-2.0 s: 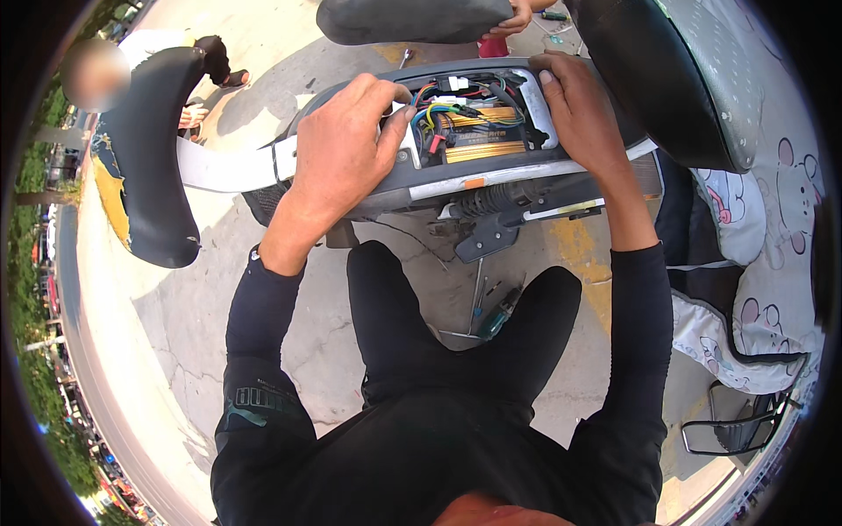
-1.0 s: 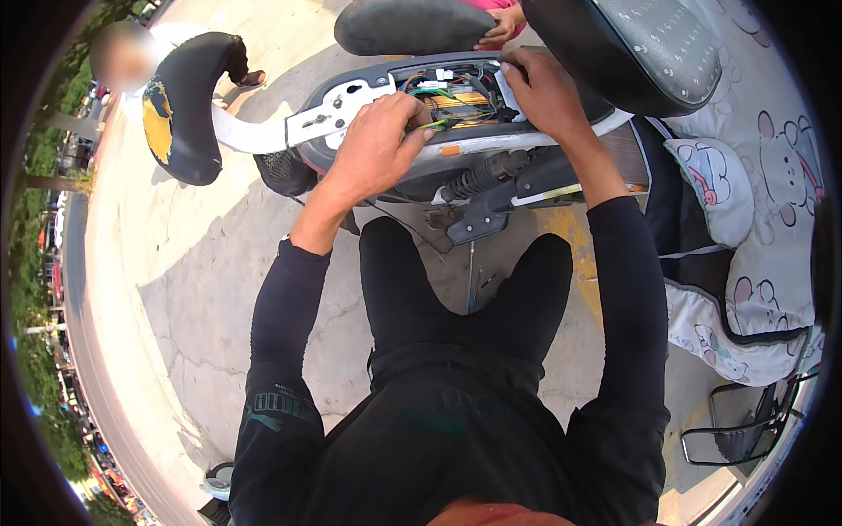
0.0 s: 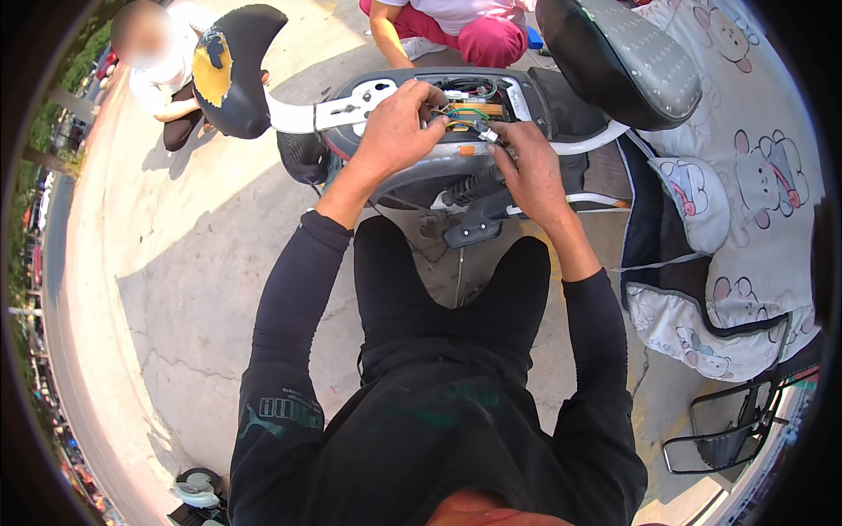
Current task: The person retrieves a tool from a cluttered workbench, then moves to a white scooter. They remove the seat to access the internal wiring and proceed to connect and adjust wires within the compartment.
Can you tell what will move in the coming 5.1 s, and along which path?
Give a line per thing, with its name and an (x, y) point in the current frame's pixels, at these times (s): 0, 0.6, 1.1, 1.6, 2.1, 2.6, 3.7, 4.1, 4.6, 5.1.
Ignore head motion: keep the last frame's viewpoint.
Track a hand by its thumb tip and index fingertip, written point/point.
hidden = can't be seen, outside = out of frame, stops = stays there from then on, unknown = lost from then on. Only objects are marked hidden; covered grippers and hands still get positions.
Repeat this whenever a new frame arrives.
bundle of colored wires with white connectors: (460, 116) (465, 94) (447, 86) (452, 96) (457, 100) stops
left hand: (445, 121)/(442, 108) (450, 94)/(444, 89) (433, 76)/(433, 79) (440, 88)/(440, 97) (446, 99)/(440, 104) (436, 86)/(438, 86) (448, 103)/(443, 88) stops
right hand: (493, 145)/(495, 125) (472, 86)/(467, 77) (464, 79)/(452, 65) (465, 87)/(457, 80) (469, 84)/(476, 106) (490, 106)/(479, 78) (473, 105)/(476, 90) stops

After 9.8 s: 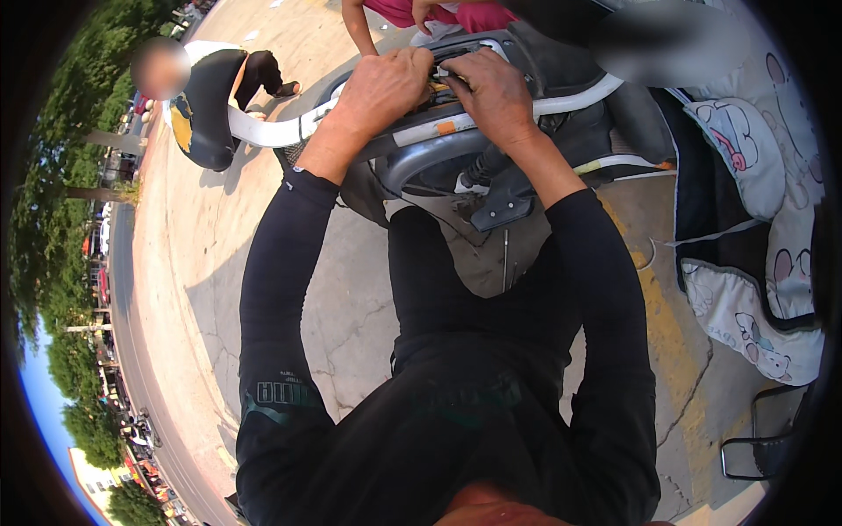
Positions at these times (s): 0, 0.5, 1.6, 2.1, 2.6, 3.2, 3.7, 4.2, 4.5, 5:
bundle of colored wires with white connectors: (439, 75) (434, 74) (445, 77) (455, 75) (459, 74) (446, 83) (455, 80) (462, 71) (468, 68) (456, 78)
left hand: (424, 82)/(418, 66) (424, 83)/(421, 59) (438, 99)/(431, 95) (446, 96)/(439, 98) (447, 94)/(438, 96) (441, 91)/(430, 89) (446, 95)/(435, 94) (451, 71)/(448, 73) (466, 64)/(458, 73) (457, 60)/(451, 75)
right hand: (450, 78)/(449, 63) (450, 77)/(447, 60) (448, 88)/(463, 90) (458, 84)/(472, 95) (465, 81)/(471, 90) (457, 81)/(458, 89) (457, 79)/(464, 91) (463, 78)/(469, 90) (455, 74)/(464, 88) (448, 81)/(456, 86)

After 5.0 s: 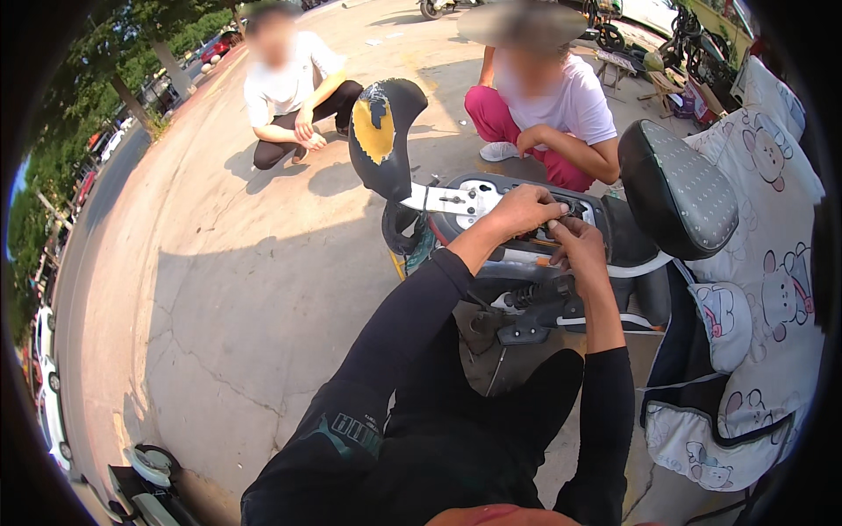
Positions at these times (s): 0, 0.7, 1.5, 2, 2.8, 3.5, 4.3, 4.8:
bundle of colored wires with white connectors: (556, 221) (561, 215) (549, 214) (550, 208) (564, 209) (555, 202) (546, 210) (545, 210)
left hand: (565, 209)/(550, 215) (564, 217)/(554, 217) (560, 196)/(550, 209) (552, 198)/(544, 203) (557, 203)/(558, 198) (556, 207)/(552, 181) (543, 199)/(545, 193) (540, 200)/(543, 195)
right hand: (553, 222)/(552, 226) (558, 217)/(554, 229) (557, 222)/(552, 225) (549, 223)/(550, 229) (597, 208)/(594, 196) (562, 191)/(562, 199) (552, 310)/(546, 305) (575, 226)/(583, 201)

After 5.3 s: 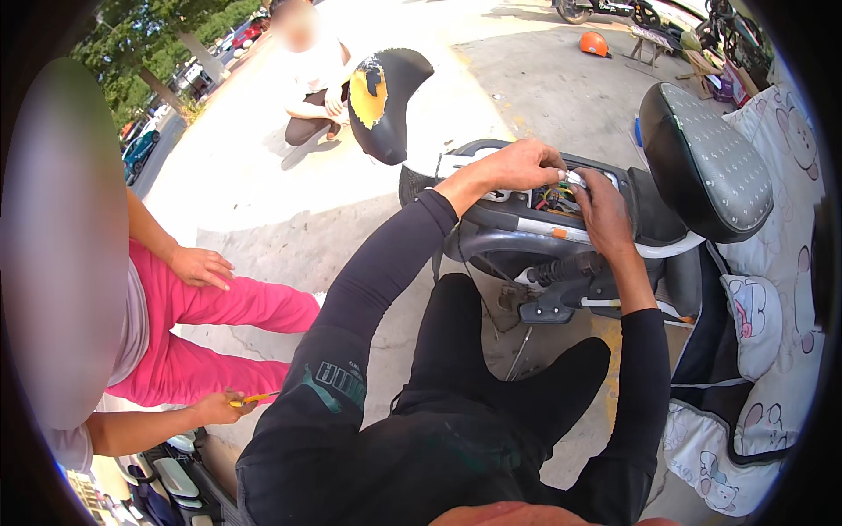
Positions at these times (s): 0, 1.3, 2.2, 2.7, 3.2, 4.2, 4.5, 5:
bundle of colored wires with white connectors: (566, 188) (571, 191) (555, 184) (564, 178) (560, 178) hidden hidden (548, 180)
left hand: (561, 177)/(560, 175) (562, 179)/(552, 187) (543, 173)/(542, 171) (559, 194)/(548, 186) (557, 168)/(558, 162) (521, 162)/(516, 164) (517, 152)/(512, 162) (520, 154)/(530, 160)
right hand: (576, 187)/(578, 172) (581, 203)/(593, 198) (577, 195)/(573, 192) (582, 176)/(575, 182) (580, 188)/(578, 184) (551, 180)/(554, 187) (548, 180)/(548, 185) (573, 178)/(571, 181)

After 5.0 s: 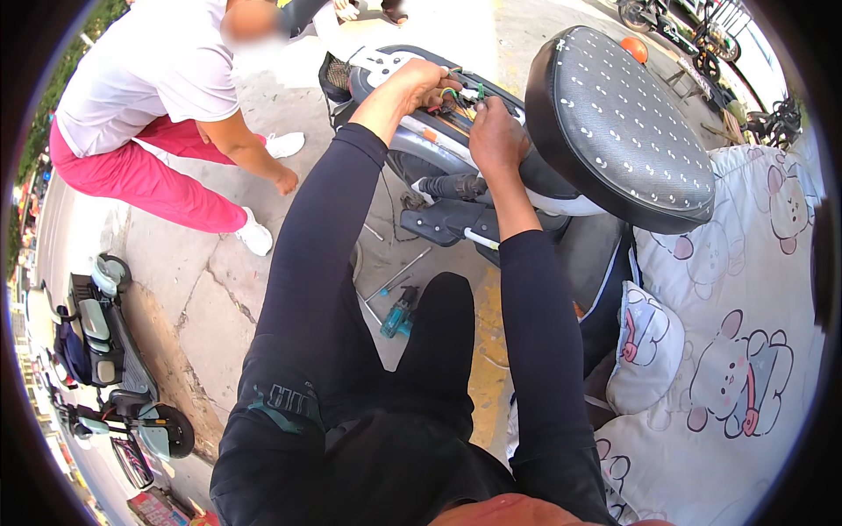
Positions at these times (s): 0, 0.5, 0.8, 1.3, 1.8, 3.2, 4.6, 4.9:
left hand: (446, 67)/(457, 77) (446, 76)/(454, 77) (452, 88)/(456, 78) (455, 92)/(456, 83) (465, 96)/(457, 92) (463, 80)/(466, 91) (443, 73)/(440, 82) (453, 67)/(453, 80)
right hand: (484, 101)/(487, 107) (478, 108)/(485, 112) (470, 107)/(479, 111) (473, 104)/(479, 109) (472, 102)/(477, 103) (478, 97)/(478, 103) (449, 97)/(453, 110) (454, 102)/(457, 113)

